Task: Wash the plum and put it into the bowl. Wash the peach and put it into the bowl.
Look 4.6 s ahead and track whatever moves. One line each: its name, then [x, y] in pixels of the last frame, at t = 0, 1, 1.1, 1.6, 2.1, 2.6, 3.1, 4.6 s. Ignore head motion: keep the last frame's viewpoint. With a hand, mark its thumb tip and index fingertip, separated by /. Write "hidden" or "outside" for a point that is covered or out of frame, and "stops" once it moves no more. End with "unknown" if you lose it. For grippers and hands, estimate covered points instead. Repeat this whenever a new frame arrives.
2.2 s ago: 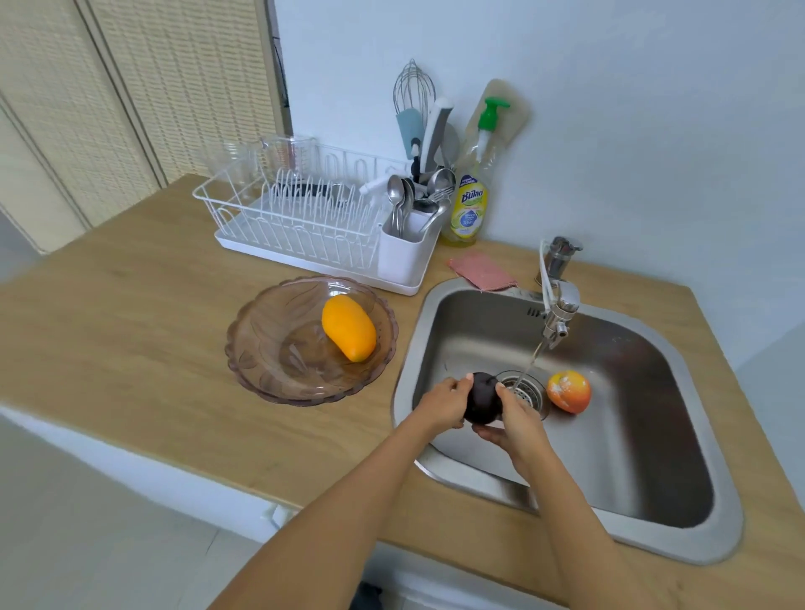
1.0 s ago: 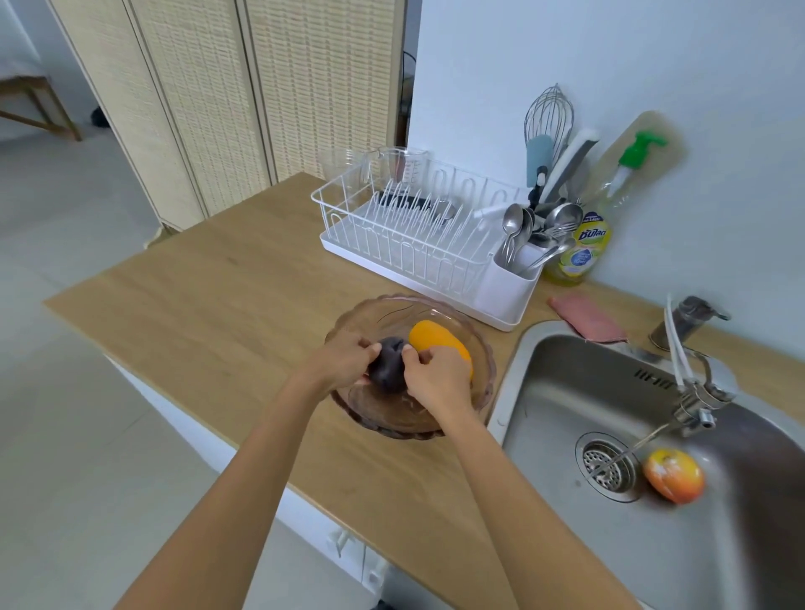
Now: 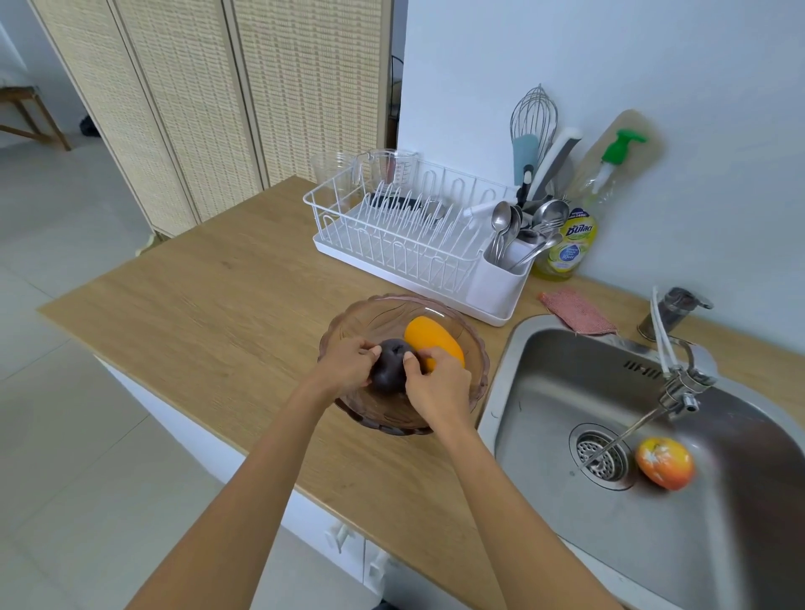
dark purple plum: [391, 365] [382, 336] [380, 337] stops
red and yellow peach: [664, 463] [664, 463] [664, 463] [664, 463] [664, 463] [664, 463] [664, 463] [601, 456]
left hand: [375, 347]/[377, 347] [358, 314]/[358, 323] [357, 316]/[357, 324] [352, 311]/[352, 316] [498, 339]/[499, 363] [589, 461]/[589, 476] [627, 480]/[639, 481] [576, 438]/[581, 432]
right hand: [410, 349]/[409, 351] [392, 341]/[408, 321] [391, 341]/[405, 322] [393, 339]/[402, 323] [536, 351]/[535, 344] [683, 495]/[670, 498] [709, 474]/[705, 472] [617, 476]/[611, 454]

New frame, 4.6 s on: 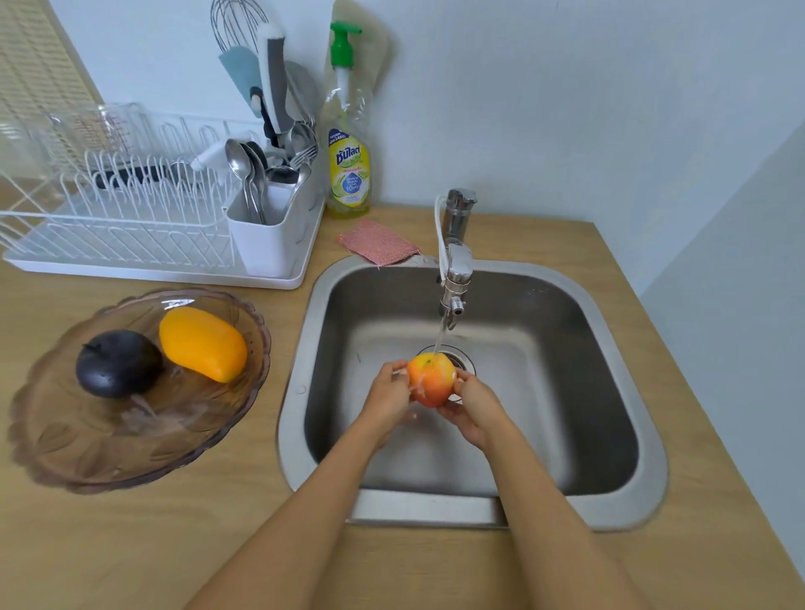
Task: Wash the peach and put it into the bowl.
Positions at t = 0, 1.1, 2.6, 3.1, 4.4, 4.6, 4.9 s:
left hand: [404, 372]/[410, 363] [404, 353]/[403, 366] [428, 368]/[427, 363] [398, 342]/[413, 364] [413, 349]/[427, 359] [425, 351]/[433, 351] [421, 350]/[430, 345]
right hand: [450, 390]/[440, 372] [430, 369]/[428, 365] [446, 365]/[436, 371] [459, 359]/[435, 390] [457, 351]/[440, 365] [470, 359]/[447, 379] [451, 350]/[434, 367]

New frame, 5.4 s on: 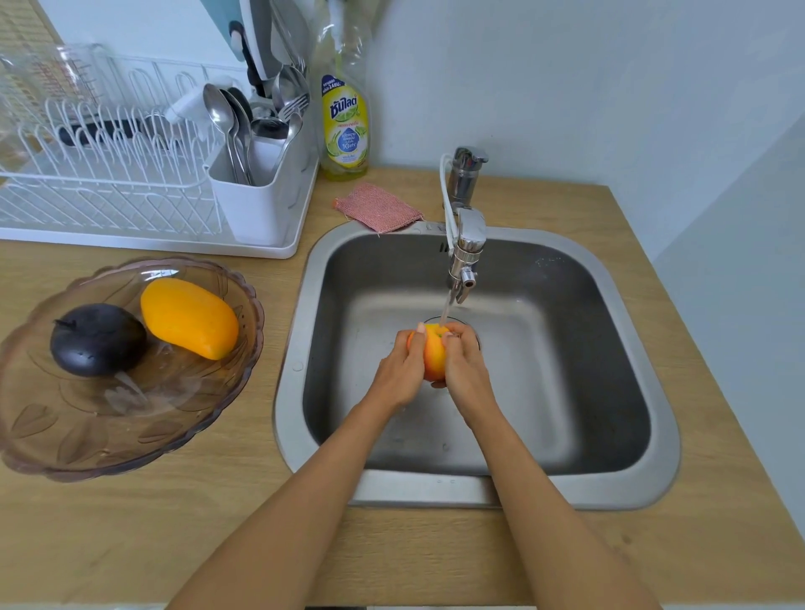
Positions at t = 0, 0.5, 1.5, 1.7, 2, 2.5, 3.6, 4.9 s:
red and yellow peach: [434, 352] [436, 353] [432, 349] [429, 344] [440, 347] [439, 344] [437, 349] [416, 373]
left hand: [422, 328]/[423, 332] [420, 329]/[424, 332] [426, 322]/[427, 330] [407, 313]/[413, 327] [446, 350]/[423, 320] [415, 328]/[425, 311] [417, 341]/[423, 319] [414, 352]/[405, 351]
right hand: [449, 334]/[442, 324] [457, 331]/[449, 330] [458, 330]/[439, 340] [426, 339]/[440, 323] [464, 331]/[452, 336] [460, 339]/[451, 325] [447, 341]/[443, 341] [438, 359]/[430, 364]

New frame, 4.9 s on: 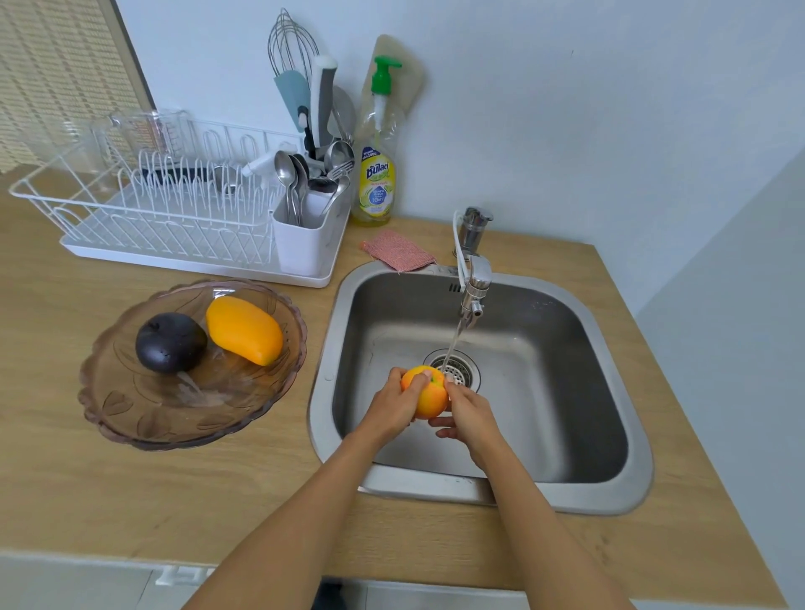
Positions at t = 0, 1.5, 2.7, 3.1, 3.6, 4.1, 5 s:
red and yellow peach: [426, 391] [434, 392] [431, 397] [416, 368] [271, 318] [213, 368] [214, 369]
left hand: [427, 372]/[417, 372] [430, 370]/[432, 368] [426, 365]/[420, 381] [406, 343]/[403, 352] [237, 283]/[237, 300] [179, 343]/[181, 363] [171, 339]/[178, 370]
right hand: [446, 380]/[439, 385] [489, 222]/[483, 225] [443, 375]/[439, 384] [435, 343]/[427, 355] [281, 286]/[292, 308] [221, 351]/[237, 350] [217, 350]/[237, 349]

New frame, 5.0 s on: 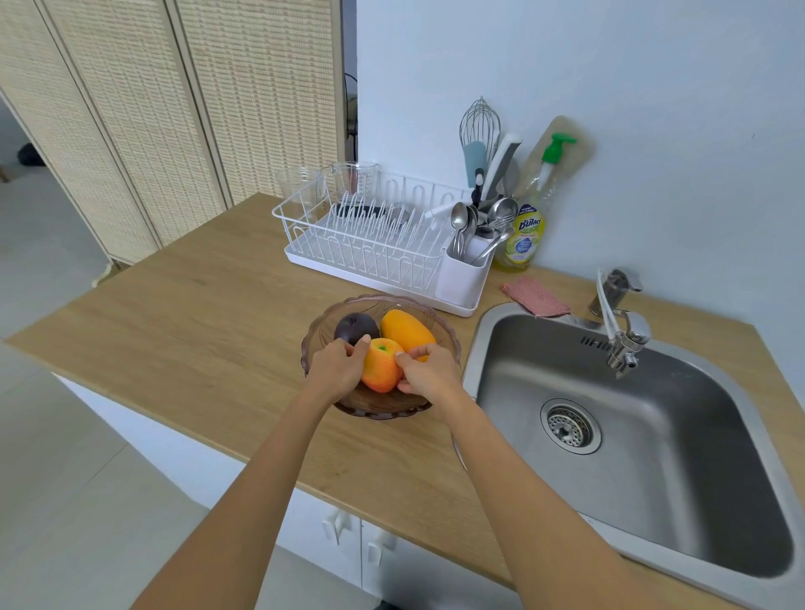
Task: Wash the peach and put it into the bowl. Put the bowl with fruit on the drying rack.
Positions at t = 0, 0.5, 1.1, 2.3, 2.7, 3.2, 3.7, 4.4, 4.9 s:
dark purple plum: [356, 331] [356, 331] [356, 331] [346, 307] [336, 246] [344, 168] [362, 161] [365, 172] [347, 186]
red and yellow peach: [382, 365] [383, 364] [384, 364] [375, 336] [366, 271] [369, 186] [382, 176] [383, 186] [364, 200]
brown glass bowl: [381, 357] [381, 357] [384, 356] [374, 330] [363, 267] [367, 184] [382, 174] [382, 185] [365, 197]
yellow mango: [407, 332] [407, 332] [407, 332] [407, 312] [404, 253] [403, 175] [410, 168] [409, 178] [391, 192]
left hand: [368, 333]/[359, 359] [361, 329]/[348, 367] [318, 324]/[308, 317] [294, 302]/[306, 309] [281, 236]/[297, 244] [299, 165]/[305, 176] [326, 157]/[331, 166] [333, 172]/[337, 176] [313, 176]/[319, 185]
right hand: [395, 349]/[404, 353] [403, 345]/[411, 347] [450, 339]/[454, 331] [455, 326]/[438, 325] [450, 264]/[431, 275] [438, 193]/[429, 197] [438, 182]/[441, 182] [439, 191]/[440, 193] [421, 206]/[420, 210]

